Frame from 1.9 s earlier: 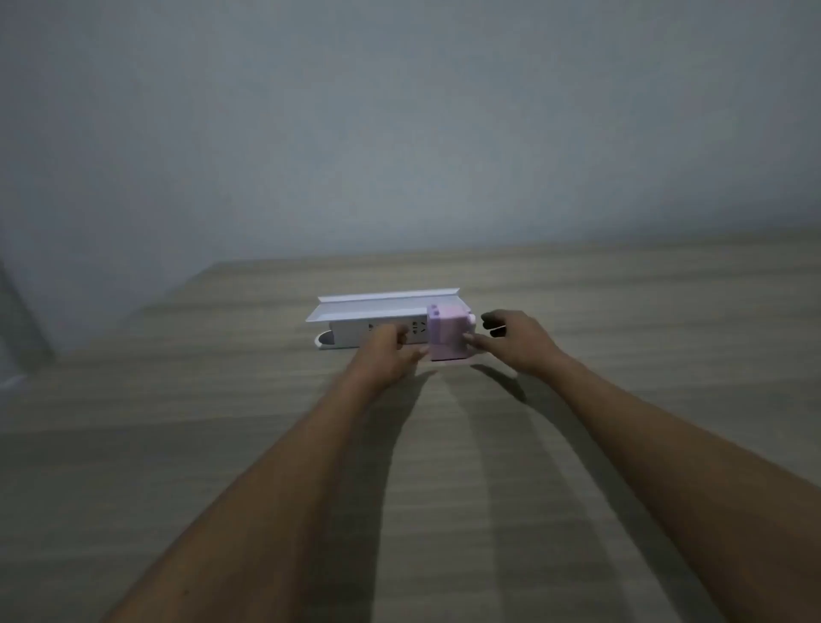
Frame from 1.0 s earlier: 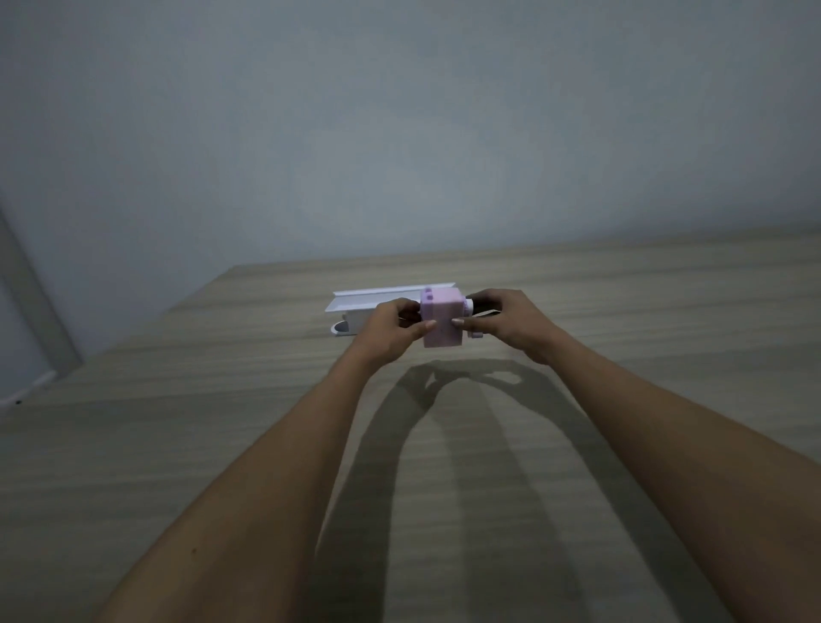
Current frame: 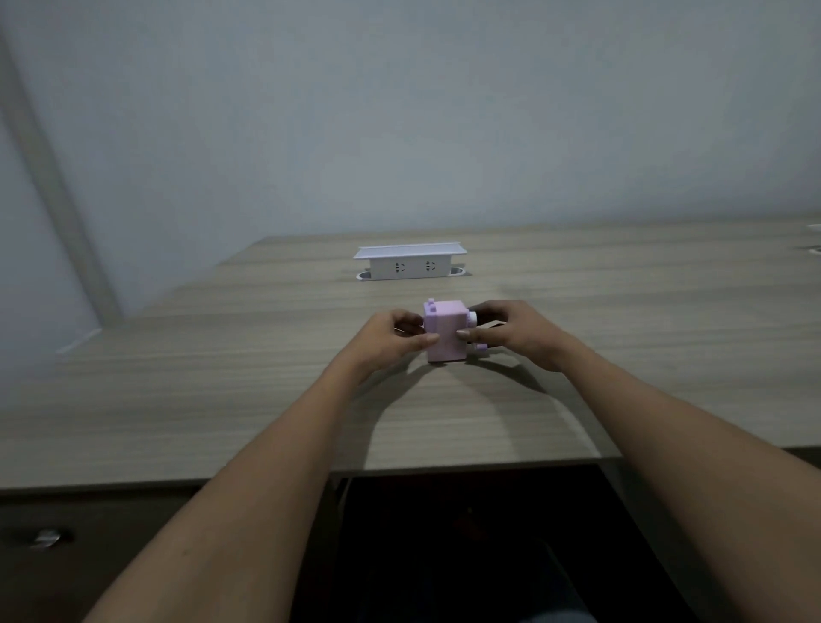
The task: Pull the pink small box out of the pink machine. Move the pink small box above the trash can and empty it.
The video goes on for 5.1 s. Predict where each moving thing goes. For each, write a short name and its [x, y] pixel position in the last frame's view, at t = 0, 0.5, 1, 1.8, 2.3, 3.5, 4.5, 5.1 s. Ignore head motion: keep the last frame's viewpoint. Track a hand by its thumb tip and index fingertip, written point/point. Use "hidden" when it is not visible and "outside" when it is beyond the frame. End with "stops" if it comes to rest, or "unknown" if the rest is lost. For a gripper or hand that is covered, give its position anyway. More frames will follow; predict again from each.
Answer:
small translucent pink box: hidden hidden hidden [394, 290] [536, 235] outside outside outside
left hand: [434, 342]/[424, 329] [434, 358]/[432, 331] [430, 361]/[425, 332] [382, 304]/[374, 277] [521, 250]/[506, 217] outside outside outside
right hand: [464, 338]/[462, 321] [463, 345]/[457, 323] [462, 346]/[455, 326] [458, 295]/[461, 271] [554, 253]/[544, 229] outside outside unknown

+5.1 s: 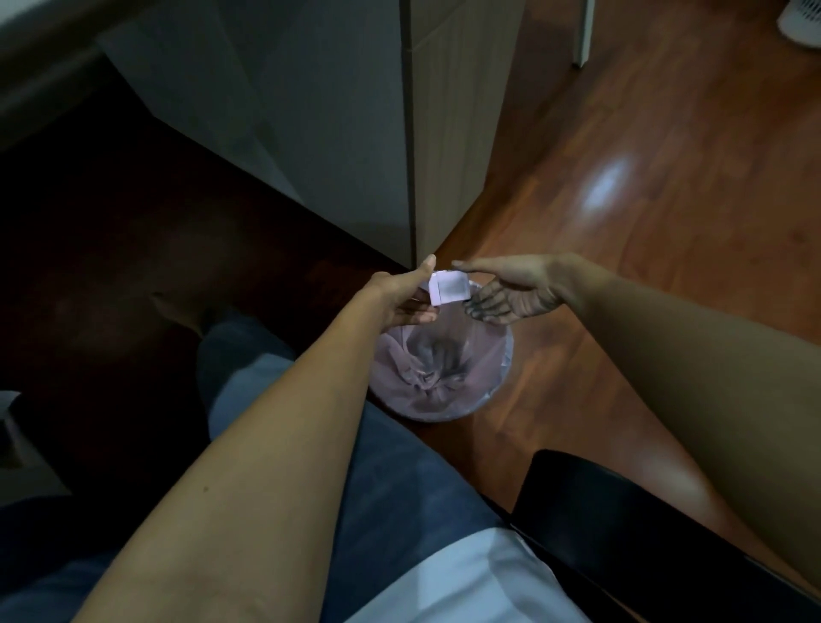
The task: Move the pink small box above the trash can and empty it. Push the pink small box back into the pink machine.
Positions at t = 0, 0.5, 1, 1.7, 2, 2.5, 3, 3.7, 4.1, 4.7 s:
small translucent pink box: [449, 288] [436, 243] [422, 115] outside hidden hidden hidden outside hidden hidden
left hand: [440, 258]/[430, 294] [427, 269]/[419, 240] [415, 147]/[397, 100] outside unknown

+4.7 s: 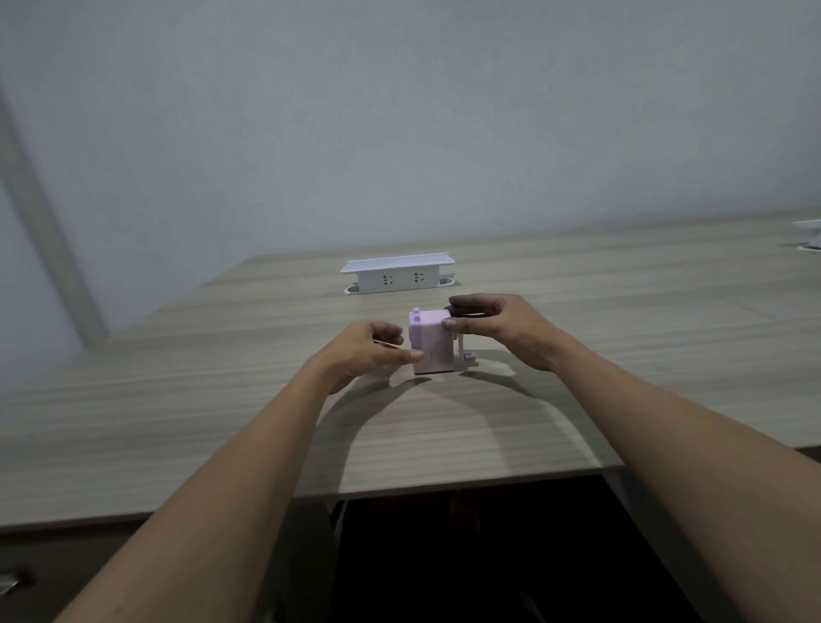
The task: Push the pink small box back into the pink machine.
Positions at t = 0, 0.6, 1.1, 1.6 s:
pink hand-crank pencil sharpener: [432, 340] [436, 311] [436, 272] [438, 275]
left hand: [421, 356]/[405, 335] [428, 315]/[429, 298] [430, 274]/[430, 260] [430, 280]/[420, 273]
right hand: [453, 328]/[453, 305] [456, 312]/[450, 291] [450, 270]/[445, 258] [450, 272]/[450, 260]

